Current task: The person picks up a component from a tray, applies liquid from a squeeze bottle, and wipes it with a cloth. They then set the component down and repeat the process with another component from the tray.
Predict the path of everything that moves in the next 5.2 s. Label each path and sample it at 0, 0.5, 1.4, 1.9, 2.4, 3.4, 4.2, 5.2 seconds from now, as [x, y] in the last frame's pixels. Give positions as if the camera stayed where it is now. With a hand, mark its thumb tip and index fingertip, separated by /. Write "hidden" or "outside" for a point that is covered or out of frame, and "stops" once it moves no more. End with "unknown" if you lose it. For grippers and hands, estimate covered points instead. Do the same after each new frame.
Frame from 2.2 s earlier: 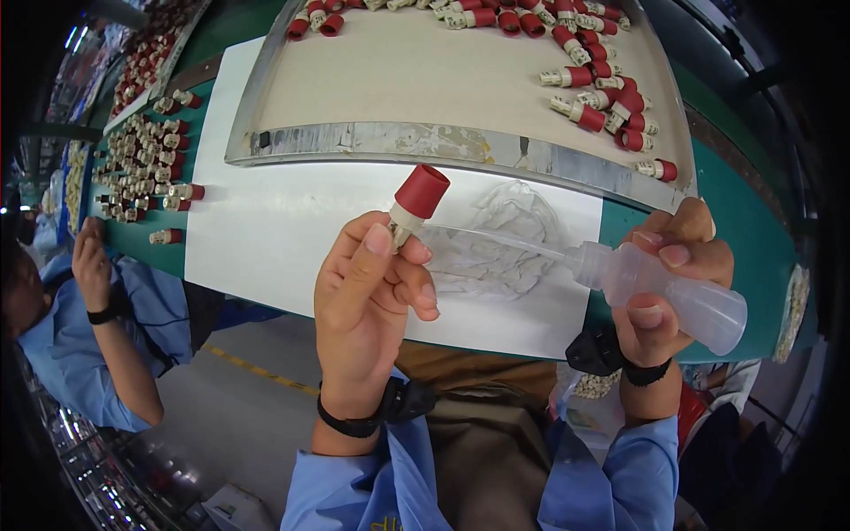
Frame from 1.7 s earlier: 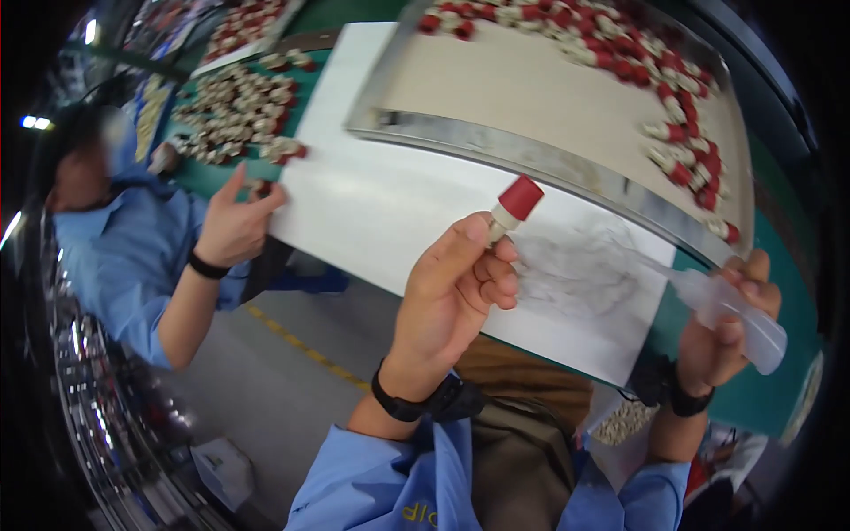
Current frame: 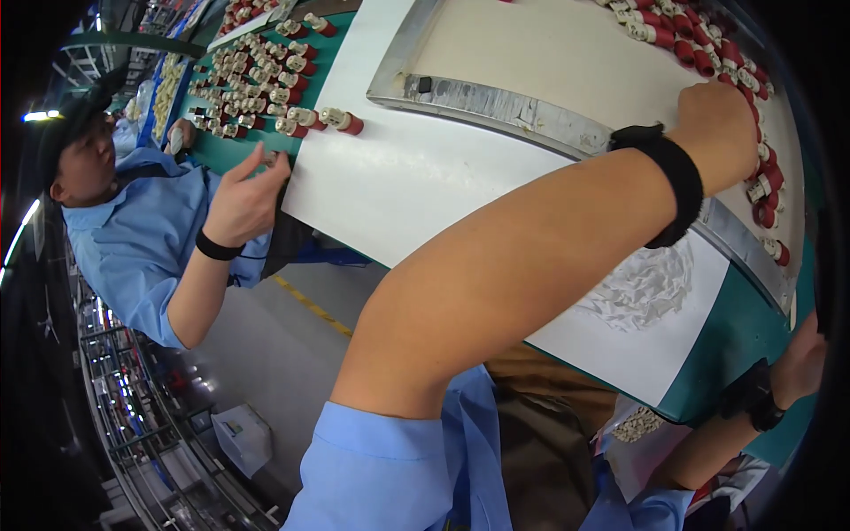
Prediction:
translucent squeeze bottle: hidden hidden [778, 365] [781, 373] [781, 376] [776, 374] [805, 327] hidden
red and cream component: hidden hidden [562, 193] [615, 215] [617, 216] [614, 205] [287, 172] hidden
left hand: [732, 151]/[727, 141] [730, 156]/[733, 140] [528, 226]/[535, 212] [558, 244]/[588, 237] [567, 246]/[584, 230] [558, 215]/[575, 206] [285, 198]/[276, 180] [280, 108]/[277, 89]

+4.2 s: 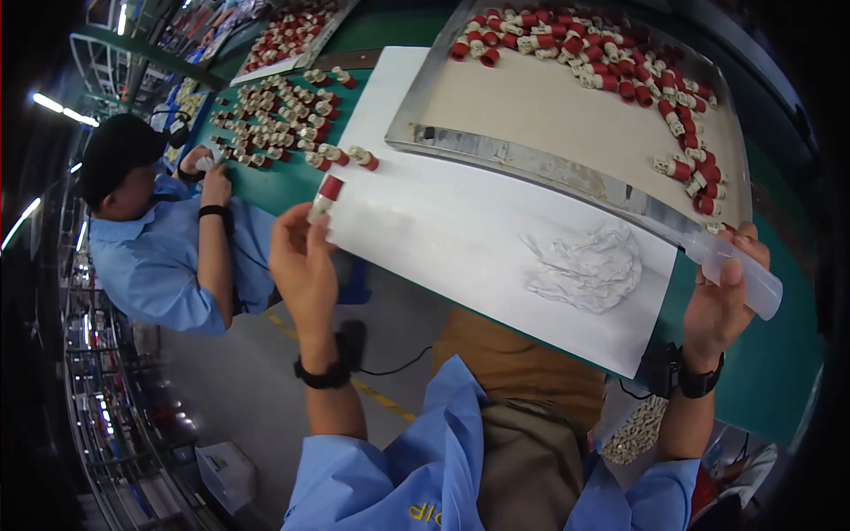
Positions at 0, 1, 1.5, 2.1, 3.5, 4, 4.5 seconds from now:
translucent squeeze bottle: [734, 271] [786, 254] [776, 236] [774, 240] [795, 244] [797, 250] [746, 273]
red and cream component: [325, 198] hidden hidden hidden [296, 182] stops
red and cream component: [672, 167] [672, 167] [672, 167] [672, 167] [672, 167] [606, 180] [521, 199]
left hand: [321, 217]/[313, 204] [313, 150]/[311, 134] [324, 150]/[324, 141] [326, 153]/[328, 145] [598, 191]/[597, 169] [674, 174]/[670, 164] [521, 217]/[519, 203]
right hand: [734, 272]/[735, 236] [794, 250]/[788, 222] [797, 268]/[794, 232] [796, 269]/[791, 235] [808, 267]/[805, 242] [804, 250]/[799, 228] [757, 274]/[752, 236]

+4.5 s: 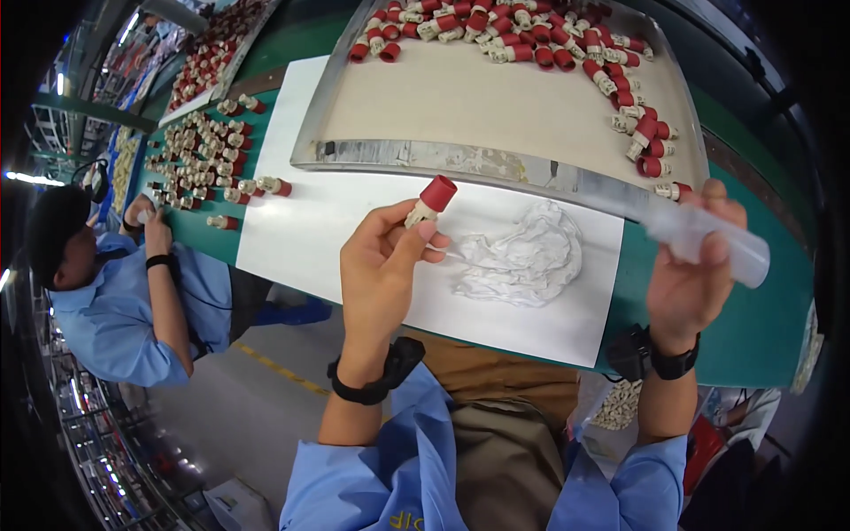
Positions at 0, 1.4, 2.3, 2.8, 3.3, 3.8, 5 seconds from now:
translucent squeeze bottle: [711, 240] [656, 277] [654, 267] [677, 238] [754, 222] [765, 204] [675, 276]
red and cream component: [430, 202] [464, 211] [446, 207] [236, 243] [256, 230] stops
red and cream component: [626, 123] [626, 123] [626, 123] [626, 123] hidden hidden [463, 214]
left hand: [432, 222]/[431, 206] [451, 235]/[443, 221] [406, 221]/[441, 219] [242, 243]/[236, 230] [249, 223]/[234, 203] [621, 131]/[612, 110] [453, 243]/[443, 226]
right hand: [724, 241]/[713, 194] [613, 287]/[654, 242] [625, 277]/[656, 233] [675, 242]/[676, 203] [760, 213]/[756, 183] [774, 188]/[764, 176] [648, 298]/[670, 237]

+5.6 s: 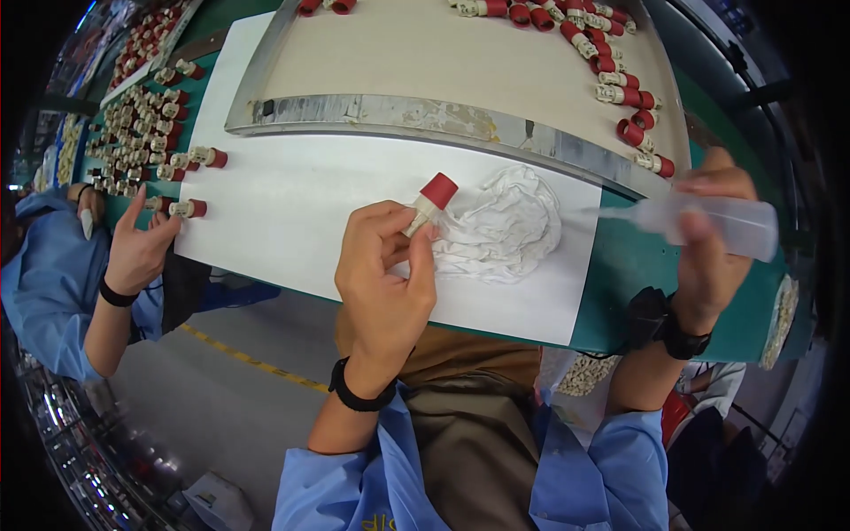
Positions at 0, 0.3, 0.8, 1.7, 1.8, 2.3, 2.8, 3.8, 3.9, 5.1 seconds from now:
translucent squeeze bottle: [708, 222] [691, 278] [673, 287] [678, 284] [677, 284] [680, 283] [686, 276] [673, 274] [687, 278] [677, 262]
red and cream component: [430, 202] [444, 208] [456, 210] [456, 199] [457, 199] [449, 199] [426, 201] [422, 206] stops
left hand: [425, 233]/[411, 215] [427, 242]/[422, 232] [437, 244]/[428, 235] [410, 225]/[421, 209] [403, 220]/[424, 209] [389, 209]/[431, 210] [384, 216]/[432, 202] [389, 233]/[434, 226] stops
right hand: [660, 227]/[679, 188] [665, 303]/[701, 234] [620, 317]/[663, 255] [628, 307]/[668, 249] [628, 309]/[667, 250] [630, 301]/[669, 244] [653, 291]/[683, 229] [610, 295]/[658, 234] [625, 300]/[675, 237] [614, 274]/[655, 221]

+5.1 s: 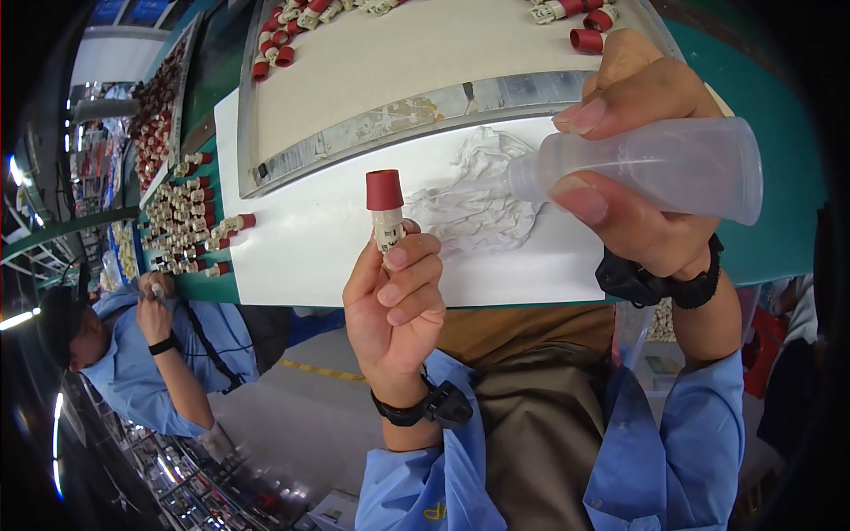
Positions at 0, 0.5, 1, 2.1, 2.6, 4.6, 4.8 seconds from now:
translucent squeeze bottle: [644, 169] [640, 136] [671, 92] [752, 54] [754, 65] [664, 115] [642, 127]
red and cream component: [385, 208] [236, 252] stops
red and cream component: [591, 41] [591, 41] [591, 41] [601, 44] [530, 22] [398, 164] [391, 165]
left hand: [374, 237]/[405, 219] [230, 275]/[225, 267] [235, 255]/[221, 243] [585, 65]/[580, 35] [550, 43]/[535, 18] [408, 199]/[385, 184] [404, 202]/[381, 187]
right hand: [565, 213]/[583, 129] [589, 164]/[599, 101] [619, 88]/[633, 53] unknown

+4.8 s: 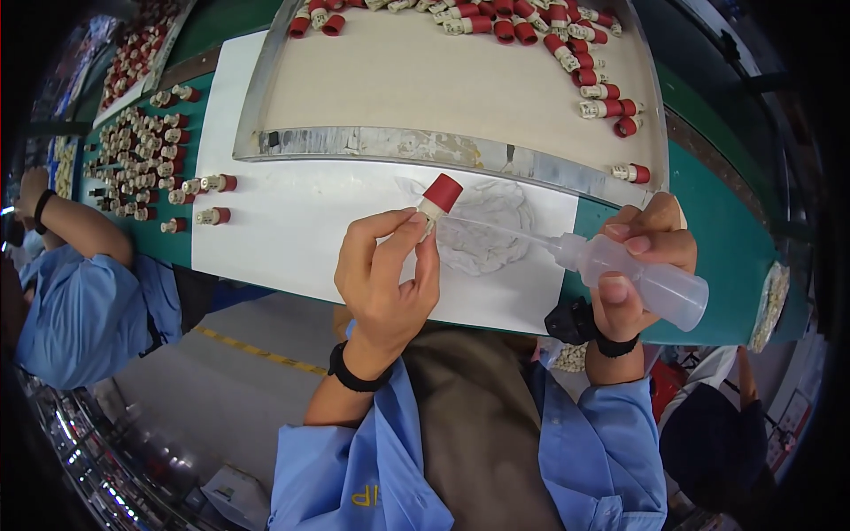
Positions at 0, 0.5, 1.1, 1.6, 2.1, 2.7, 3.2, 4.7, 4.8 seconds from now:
translucent squeeze bottle: [637, 276] [634, 283] [636, 285] [638, 289] [637, 286] [687, 228] [737, 220] [646, 295] [646, 295]
red and cream component: [436, 203] [443, 205] [448, 197] [454, 193] [426, 195] [239, 198] [252, 196] stops
red and cream component: [602, 109] [602, 109] [602, 109] [602, 109] [602, 109] [602, 109] [602, 109] [458, 196] [454, 195]
left hand: [422, 229]/[418, 218] [428, 233]/[415, 217] [433, 224]/[414, 204] [407, 212]/[428, 209] [377, 205]/[415, 205] [235, 200]/[232, 184] [566, 124]/[558, 95] [432, 225]/[428, 209] [430, 224]/[420, 205]
right hand: [589, 287]/[633, 242] [575, 285]/[619, 247] [576, 278]/[625, 247] [573, 283]/[628, 252] [585, 283]/[628, 246] [682, 222]/[683, 184] [747, 202]/[741, 189] [584, 297]/[635, 261] [587, 297]/[635, 264]

